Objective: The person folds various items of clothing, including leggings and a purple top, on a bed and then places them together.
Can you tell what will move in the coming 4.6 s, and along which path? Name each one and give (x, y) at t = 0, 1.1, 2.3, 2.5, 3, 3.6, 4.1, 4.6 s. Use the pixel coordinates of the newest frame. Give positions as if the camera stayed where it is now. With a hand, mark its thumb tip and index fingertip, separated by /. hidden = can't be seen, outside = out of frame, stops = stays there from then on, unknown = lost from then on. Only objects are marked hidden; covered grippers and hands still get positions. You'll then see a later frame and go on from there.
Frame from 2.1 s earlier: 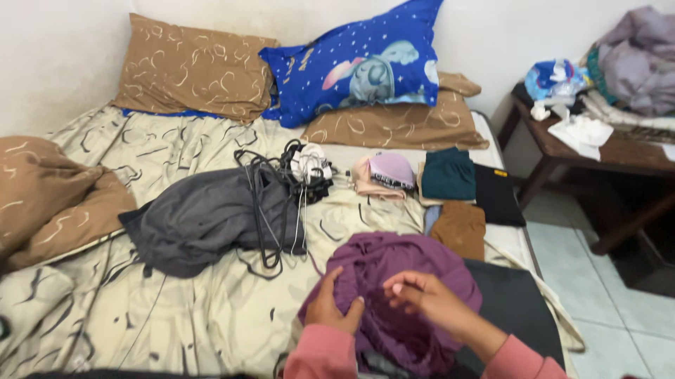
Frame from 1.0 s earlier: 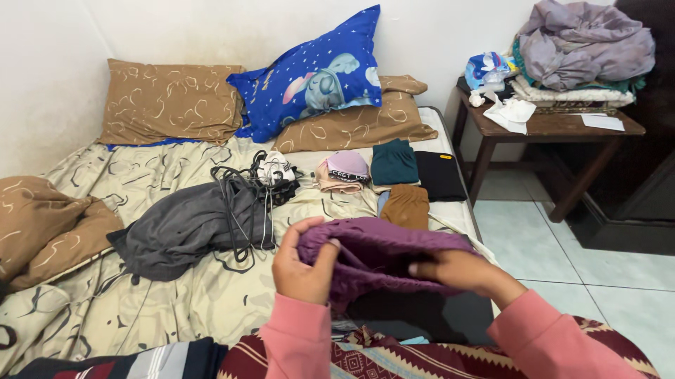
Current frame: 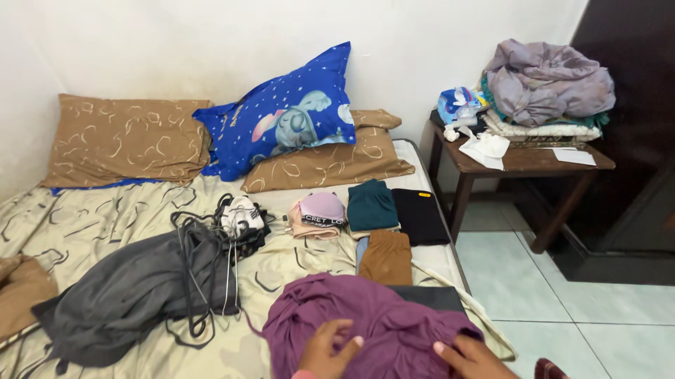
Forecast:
purple garment with elastic hem: (369, 326) (374, 345) (375, 351) (372, 348) (347, 246) (399, 234) (401, 322) (342, 198)
left hand: (361, 344)/(351, 323) (344, 366)/(339, 368) (329, 334)/(324, 332) (330, 327)/(331, 323) (160, 245)/(203, 228) (256, 244)/(267, 232) (295, 273)/(310, 278) (154, 143)/(178, 143)
right hand: (437, 349)/(442, 353) (436, 371)/(430, 373) (424, 351)/(413, 351) (432, 312)/(421, 308) (520, 126)/(496, 122) (560, 69)/(543, 69) (489, 166)/(477, 166) (606, 42)/(593, 47)

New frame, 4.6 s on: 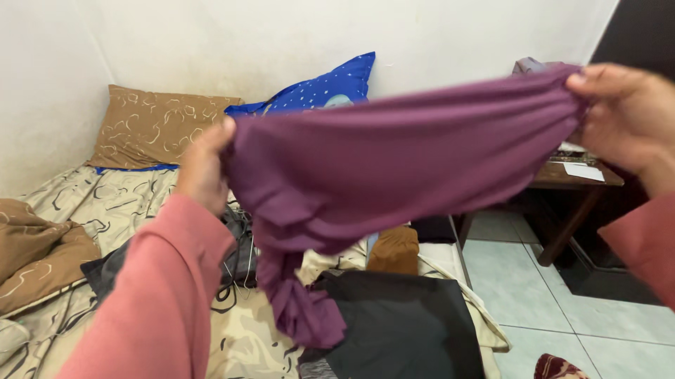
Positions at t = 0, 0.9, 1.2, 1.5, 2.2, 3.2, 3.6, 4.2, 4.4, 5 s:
purple garment with elastic hem: (369, 179) (372, 252) (364, 232) (360, 214) (342, 137) (351, 214) (336, 94) (353, 252) (322, 243) (350, 257)
left hand: (232, 126)/(247, 129) (283, 204)/(287, 204) (257, 176)/(263, 174) (251, 137)/(257, 137) (230, 56)/(230, 57) (272, 179)/(273, 181) (216, 39)/(219, 24) (357, 228)/(368, 235) (383, 235)/(392, 240) (301, 217)/(308, 213)
right hand: (573, 76)/(565, 79) (504, 142)/(499, 141) (516, 131)/(511, 128) (512, 106)/(507, 100) (550, 43)/(532, 34) (487, 159)/(482, 143) (516, 57)/(522, 36) (401, 230)/(389, 200) (377, 250)/(359, 225) (456, 208)/(455, 195)

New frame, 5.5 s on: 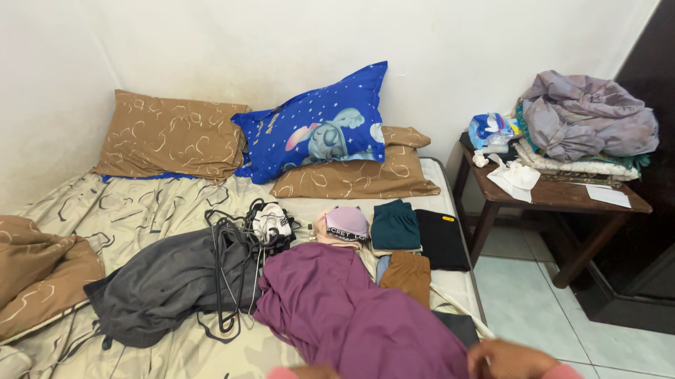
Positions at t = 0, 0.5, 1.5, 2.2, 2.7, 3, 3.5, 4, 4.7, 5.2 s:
purple garment with elastic hem: (353, 321) (351, 322) (364, 346) (371, 294) (365, 355) (375, 325) (365, 347) (394, 226) (392, 373) (390, 373)
left hand: (342, 376)/(349, 367) (351, 376)/(324, 368) (337, 362)/(362, 363) (255, 280)/(295, 245) (266, 273)/(282, 259) (269, 284)/(296, 268) outside (282, 189)/(298, 165) outside outside
right hand: (486, 366)/(475, 372) (447, 340)/(451, 336) (460, 359)/(438, 355) (542, 269)/(481, 251) (451, 272)/(427, 256) (474, 262)/(448, 242) outside (515, 173)/(492, 146) (458, 356)/(460, 353) outside

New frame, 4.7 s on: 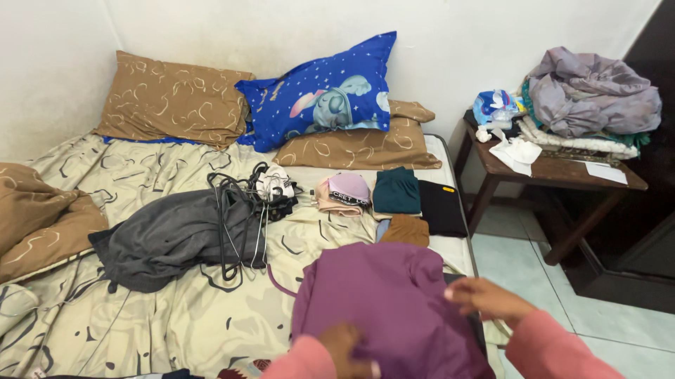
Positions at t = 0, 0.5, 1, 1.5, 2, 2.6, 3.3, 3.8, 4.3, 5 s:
purple garment with elastic hem: (385, 311) (383, 313) (384, 313) (393, 315) (397, 310) (404, 297) (402, 302) (397, 244) (392, 250) (447, 271)
left hand: (366, 367)/(355, 325) outside (340, 376)/(348, 334) (366, 371)/(362, 295) (350, 283)/(339, 246) (335, 231)/(367, 199) (340, 305)/(354, 309) (319, 165)/(312, 156) (338, 191)/(329, 176) (480, 299)/(416, 243)
right hand: (446, 295)/(448, 295) outside/(457, 376) (492, 343)/(467, 328) (502, 343)/(467, 310) (500, 330)/(477, 288) (512, 313)/(487, 288) (537, 196)/(522, 192) (537, 141)/(531, 143) (541, 128)/(523, 141) (450, 167)/(439, 164)

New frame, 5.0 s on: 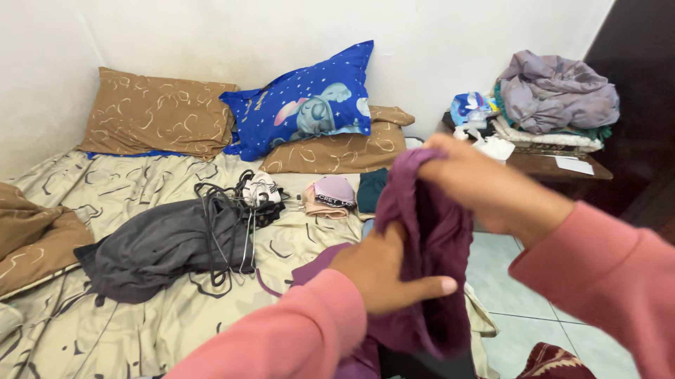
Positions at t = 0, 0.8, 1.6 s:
purple garment with elastic hem: (417, 263) (373, 266) (359, 198)
left hand: (445, 287)/(390, 239) (306, 181)/(303, 174) (241, 81)/(247, 58)
right hand: (415, 166)/(405, 164) (467, 196)/(461, 197) (510, 67)/(498, 57)

